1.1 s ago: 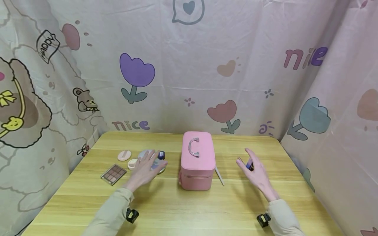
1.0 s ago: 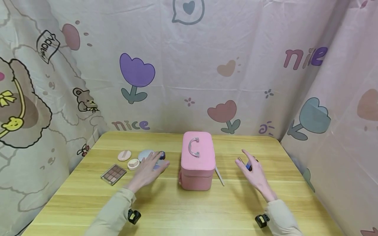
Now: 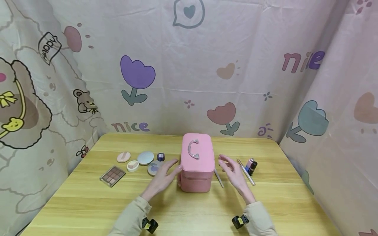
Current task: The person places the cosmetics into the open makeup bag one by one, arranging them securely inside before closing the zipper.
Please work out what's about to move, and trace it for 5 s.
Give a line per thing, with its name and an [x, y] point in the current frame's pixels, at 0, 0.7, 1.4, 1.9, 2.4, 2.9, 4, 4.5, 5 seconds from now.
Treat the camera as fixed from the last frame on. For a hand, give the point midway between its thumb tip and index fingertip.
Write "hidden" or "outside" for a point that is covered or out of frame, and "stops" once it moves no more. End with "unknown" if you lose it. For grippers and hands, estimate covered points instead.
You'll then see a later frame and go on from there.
pink makeup bag: [197, 163] [197, 163] [198, 162] [199, 161] [200, 161] [201, 162] [207, 163] stops
left hand: [175, 164] [180, 167] [183, 167] [185, 163] [188, 160] [188, 159] [179, 166] [179, 166] unknown
right hand: [217, 160] [210, 162] [213, 162] [215, 161] [207, 167] [213, 166] [236, 155] [241, 153] [241, 150]

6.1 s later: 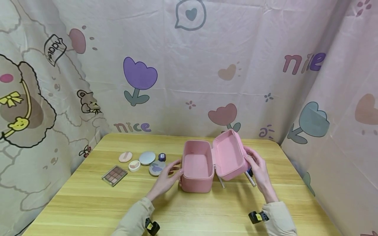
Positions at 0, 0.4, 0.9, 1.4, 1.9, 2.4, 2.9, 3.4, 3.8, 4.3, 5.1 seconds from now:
square eyeshadow palette: [115, 176] [115, 176] [115, 176] [115, 176] [115, 176] [115, 175] [114, 174] [115, 170] [123, 163] [137, 158] [161, 149]
left hand: [177, 167] [157, 162] [130, 158] [111, 164] [106, 172] [108, 176] [109, 176] [110, 172] [117, 166] [132, 160] [157, 151]

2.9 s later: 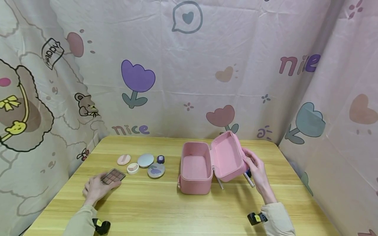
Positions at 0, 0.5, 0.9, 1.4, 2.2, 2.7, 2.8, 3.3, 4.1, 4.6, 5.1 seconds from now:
square eyeshadow palette: [113, 177] [113, 173] [121, 166] [135, 160] [160, 151] [176, 145] [179, 144] [192, 145] [202, 150] stops
left hand: [107, 179] [109, 174] [116, 168] [130, 162] [155, 153] [170, 146] [174, 146] [187, 146] [196, 151] stops

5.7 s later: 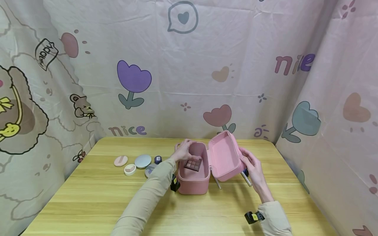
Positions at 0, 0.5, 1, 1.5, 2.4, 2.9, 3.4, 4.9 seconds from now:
pale blue round compact: [143, 161] [143, 161] [143, 161] [143, 161] [143, 160] [144, 160] [144, 160] [159, 147]
left hand: [194, 151] [189, 147] [170, 142] [146, 146] [138, 160] [140, 162] [140, 163] [156, 147]

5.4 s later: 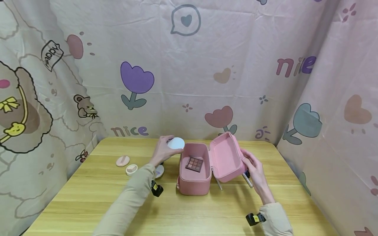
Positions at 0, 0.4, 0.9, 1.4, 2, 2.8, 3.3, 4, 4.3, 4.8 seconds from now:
pale blue round compact: [175, 144] [188, 146] [195, 150] [197, 152] [197, 155] [195, 163] stops
left hand: [173, 145] [186, 147] [193, 152] [194, 154] [195, 154] [188, 148] [163, 152] [151, 167] [152, 170] [153, 171]

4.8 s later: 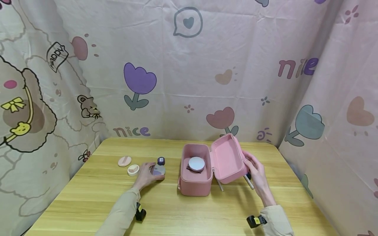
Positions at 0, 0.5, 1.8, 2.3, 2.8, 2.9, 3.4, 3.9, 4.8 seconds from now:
mirrored silver round compact: [157, 171] [156, 170] [166, 155] [174, 150] [183, 148] [185, 148] [193, 150] [197, 152] [199, 154]
left hand: [155, 172] [153, 171] [163, 156] [172, 151] [181, 150] [183, 150] [190, 151] [194, 153] [197, 155]

